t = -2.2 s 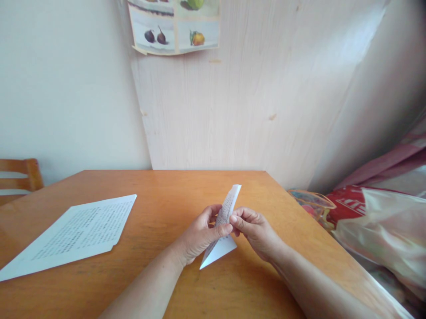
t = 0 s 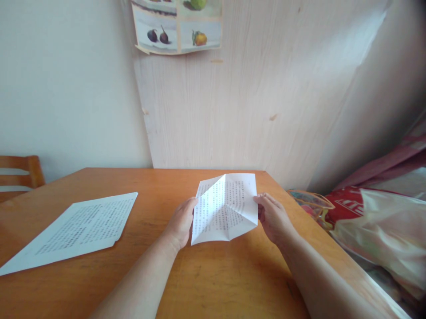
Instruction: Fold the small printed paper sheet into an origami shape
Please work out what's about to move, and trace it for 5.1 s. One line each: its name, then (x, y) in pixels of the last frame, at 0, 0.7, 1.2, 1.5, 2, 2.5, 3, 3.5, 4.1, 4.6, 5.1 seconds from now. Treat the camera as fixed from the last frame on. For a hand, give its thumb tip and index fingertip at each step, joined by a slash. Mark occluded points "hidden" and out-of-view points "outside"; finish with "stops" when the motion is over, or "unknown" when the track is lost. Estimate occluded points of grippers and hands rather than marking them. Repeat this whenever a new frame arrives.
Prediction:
small printed paper sheet: (225, 206) (227, 205) (243, 297) outside outside outside outside outside outside outside outside
left hand: (201, 200)/(204, 206) (198, 193)/(206, 202) (211, 296)/(218, 283) outside/(203, 316) outside/(190, 293) outside/(184, 312) outside outside outside outside outside
right hand: (254, 197)/(257, 203) (258, 197)/(260, 202) (266, 270)/(266, 272) (270, 299)/(259, 298) outside/(248, 314) outside outside outside outside outside outside

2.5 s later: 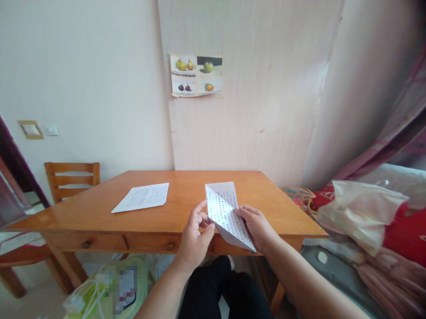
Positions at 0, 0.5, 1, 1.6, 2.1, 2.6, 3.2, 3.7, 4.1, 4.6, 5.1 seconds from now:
small printed paper sheet: (227, 215) (223, 213) (217, 211) (221, 219) (218, 215) (221, 225) (226, 229) (227, 227) (223, 229) (217, 239) (218, 231)
left hand: (213, 225)/(208, 204) (210, 224)/(215, 218) (209, 220)/(206, 219) (209, 226)/(207, 226) (207, 220)/(201, 207) (210, 224)/(209, 213) (216, 228)/(215, 216) (213, 224)/(212, 222) (210, 221)/(210, 212) (215, 220)/(212, 221) (221, 217)/(218, 218)
right hand: (234, 210)/(236, 215) (232, 214)/(233, 217) (233, 221)/(227, 220) (235, 212)/(231, 214) (234, 217)/(230, 218) (229, 222)/(226, 227) (225, 218)/(228, 225) (226, 219)/(226, 228) (230, 214)/(232, 222) (229, 220)/(223, 220) (235, 212)/(234, 201)

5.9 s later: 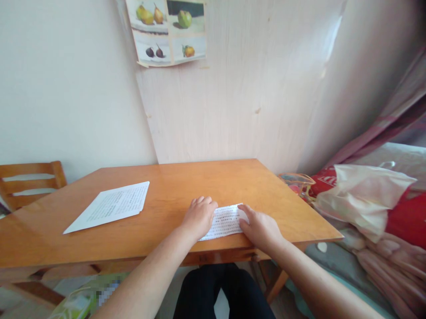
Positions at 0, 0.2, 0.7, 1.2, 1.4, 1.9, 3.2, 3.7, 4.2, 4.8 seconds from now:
small printed paper sheet: (224, 222) (226, 222) (225, 223) (223, 224) (219, 225) (215, 224) (219, 221) (217, 219) stops
left hand: (215, 215)/(219, 215) (219, 219)/(222, 221) (224, 224)/(225, 218) (222, 226)/(222, 216) (209, 227)/(215, 219) (195, 226)/(199, 221) (209, 233)/(211, 233) (207, 231)/(205, 212) (208, 234)/(213, 232) (215, 234)/(225, 223)
right hand: (243, 219)/(240, 208) (245, 220)/(243, 218) (235, 212)/(231, 211) (235, 226)/(228, 213) (235, 226)/(228, 213) (235, 225)/(229, 213) (238, 227)/(232, 229) (232, 217)/(231, 204) (229, 219)/(225, 215) (228, 219)/(223, 217)

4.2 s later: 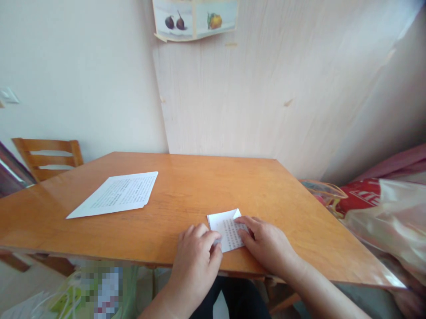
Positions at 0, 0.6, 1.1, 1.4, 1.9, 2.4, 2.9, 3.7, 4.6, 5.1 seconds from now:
small printed paper sheet: (226, 229) (225, 228) (231, 210) (229, 210) (229, 209) (228, 209) (227, 209) (229, 207) (235, 207) (231, 208)
left hand: (217, 245)/(222, 243) (226, 248)/(238, 235) (225, 212)/(228, 215) (222, 217)/(224, 209) (221, 217)/(231, 209) (220, 217)/(230, 208) (217, 218)/(224, 206) (215, 198)/(217, 200) (232, 224)/(232, 212) (216, 217)/(228, 214)
right hand: (243, 230)/(237, 223) (241, 230)/(234, 225) (241, 216)/(237, 212) (241, 220)/(239, 210) (244, 214)/(241, 206) (236, 222)/(231, 202) (243, 220)/(237, 203) (244, 208)/(240, 207) (254, 201)/(244, 194) (248, 210)/(239, 209)

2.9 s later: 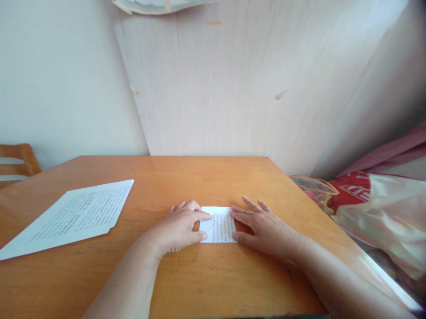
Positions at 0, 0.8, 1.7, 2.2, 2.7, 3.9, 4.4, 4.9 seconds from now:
small printed paper sheet: (218, 224) (219, 223) (227, 221) (221, 224) (221, 224) (216, 233) (216, 235) (220, 238)
left hand: (205, 237)/(214, 220) (202, 213)/(205, 215) (224, 244)/(223, 228) (204, 238)/(218, 232) (213, 240)/(218, 224) (203, 235)/(203, 245) (192, 234)/(204, 238) (201, 244)/(209, 243)
right hand: (236, 237)/(228, 215) (237, 222)/(232, 219) (248, 212)/(237, 203) (242, 226)/(232, 225) (247, 220)/(233, 206) (241, 222)/(235, 228) (240, 224)/(225, 221) (234, 229)/(227, 227)

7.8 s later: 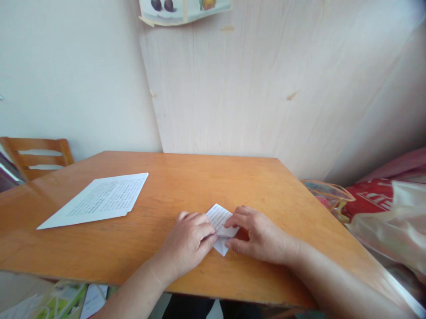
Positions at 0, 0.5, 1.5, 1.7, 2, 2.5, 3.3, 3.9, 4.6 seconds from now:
left hand: (216, 238)/(215, 242) (207, 213)/(211, 217) (212, 220)/(217, 221) (205, 208)/(209, 209) (204, 207)/(206, 210) (211, 219)/(215, 219) (217, 229)/(217, 228) (214, 237)/(218, 228) (210, 234)/(220, 227)
right hand: (229, 240)/(228, 234) (251, 231)/(245, 236) (234, 248)/(235, 253) (235, 249)/(235, 255) (234, 248)/(232, 253) (234, 248)/(231, 253) (229, 243)/(231, 250) (244, 244)/(241, 247) (239, 226)/(243, 231)

